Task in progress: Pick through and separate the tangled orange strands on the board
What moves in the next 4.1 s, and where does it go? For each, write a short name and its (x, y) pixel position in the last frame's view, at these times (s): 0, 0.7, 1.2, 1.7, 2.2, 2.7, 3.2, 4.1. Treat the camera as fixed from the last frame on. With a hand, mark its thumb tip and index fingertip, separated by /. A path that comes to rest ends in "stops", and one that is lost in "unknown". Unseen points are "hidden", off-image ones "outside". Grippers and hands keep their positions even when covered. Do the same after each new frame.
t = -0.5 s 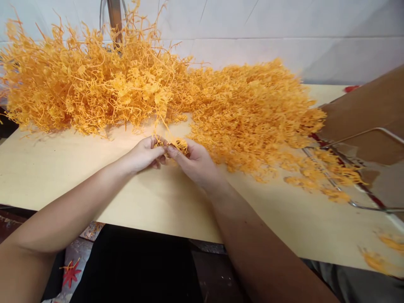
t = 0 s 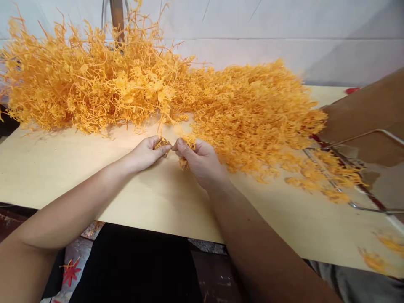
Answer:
thin orange plastic strand: (184, 148) (214, 150) (184, 146) (179, 148) (182, 146) (184, 147) (194, 150) (188, 149)
small bunch of orange leaves: (162, 145) (160, 139) (168, 146) (166, 144) (164, 145) (172, 152) (162, 148) (170, 150)
left hand: (171, 147)/(168, 150) (161, 145)/(160, 146) (184, 156)/(179, 152) (175, 148)/(170, 148) (175, 151)/(171, 149) (175, 165)/(172, 164) (179, 150)/(171, 153) (180, 153)/(175, 156)
right hand: (175, 141)/(176, 151) (203, 129)/(201, 151) unknown

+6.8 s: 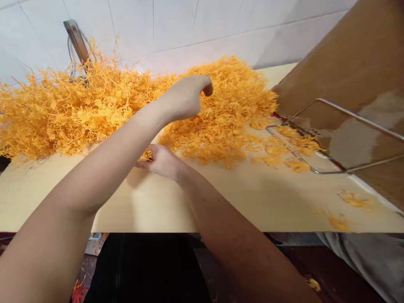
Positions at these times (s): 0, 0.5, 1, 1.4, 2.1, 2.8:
thin orange plastic strand: (147, 155) (142, 152) (137, 148) (139, 151) (127, 169) (146, 155)
left hand: (195, 102)/(209, 102) (148, 160)/(153, 149) (136, 140)/(138, 140) (133, 135)/(133, 135) (130, 135)/(131, 136) (147, 152)/(145, 146)
right hand: (135, 165)/(136, 157) (139, 163)/(143, 160) (137, 154)/(146, 160) (140, 156)/(149, 165) (130, 173)/(143, 181) (143, 151)/(151, 159)

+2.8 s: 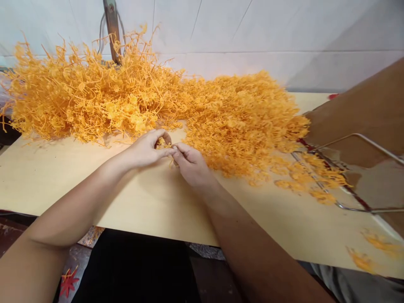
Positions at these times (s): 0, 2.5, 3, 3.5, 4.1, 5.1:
thin orange plastic strand: (172, 155) (145, 161) (145, 162) (153, 164) (162, 167) (162, 167)
right hand: (170, 150)/(176, 160) (145, 168)/(152, 177) (146, 169)/(150, 176) unknown

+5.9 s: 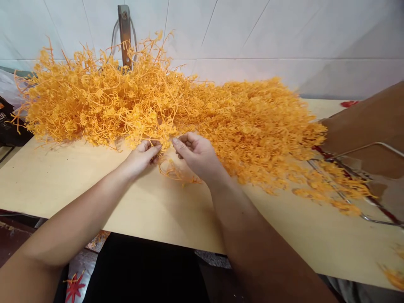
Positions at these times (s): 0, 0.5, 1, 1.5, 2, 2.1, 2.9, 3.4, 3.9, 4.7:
thin orange plastic strand: (175, 172) (176, 176) (176, 179) (170, 178) (174, 184) (174, 182) (174, 186) (177, 185) (175, 184) (176, 182)
left hand: (163, 147)/(158, 150) (173, 155)/(170, 159) (168, 147)/(159, 155) (166, 151)/(166, 152) (174, 154)/(166, 164) (174, 152)/(166, 164) (171, 154)/(167, 159) (174, 154)/(172, 161) (172, 155)/(170, 163) (172, 152)/(168, 157)
right hand: (167, 143)/(173, 150) (163, 145)/(170, 149) (163, 148)/(168, 147) (167, 147)/(170, 155) (165, 144)/(166, 157) (166, 143)/(168, 155) (161, 144)/(168, 153) (159, 143)/(165, 151) (164, 144)/(168, 149) (163, 137)/(164, 143)

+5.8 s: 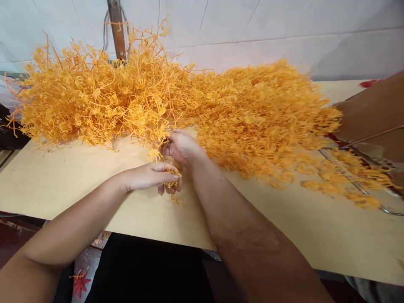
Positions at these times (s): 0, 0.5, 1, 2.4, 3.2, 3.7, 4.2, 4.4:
thin orange plastic strand: (173, 189) (172, 184) (172, 179) (174, 178) (171, 180) (168, 179) (156, 179) (157, 179)
small bunch of orange leaves: (172, 178) (254, 121) hidden hidden hidden hidden hidden hidden
left hand: (181, 179)/(179, 188) (290, 145)/(249, 136) (203, 114)/(203, 120) (161, 150)/(160, 149) (164, 154)/(159, 156) (156, 149)/(154, 153) (151, 137)/(150, 148) (151, 137)/(152, 146)

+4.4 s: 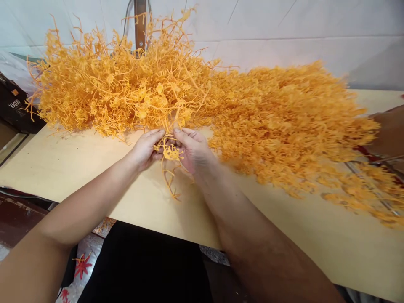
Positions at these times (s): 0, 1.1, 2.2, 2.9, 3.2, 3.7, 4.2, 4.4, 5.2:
thin orange plastic strand: (170, 173) (167, 166) (159, 167) (161, 167) (163, 167) (162, 167) (163, 167) (163, 167) (180, 161)
left hand: (168, 130)/(167, 140) (158, 129)/(159, 135) (150, 122)/(153, 129) (157, 126)/(154, 134) (163, 140)/(163, 136) (161, 141)/(159, 146) (162, 147)/(161, 146) (163, 148)/(162, 145) (168, 145)/(166, 146)
right hand: (169, 126)/(171, 138) (179, 117)/(183, 132) (156, 141)/(159, 147) (160, 137)/(169, 145) (163, 136)/(169, 142) (160, 141)/(165, 149) (161, 145)/(170, 153) (162, 145)/(171, 154) (168, 142)/(173, 147)

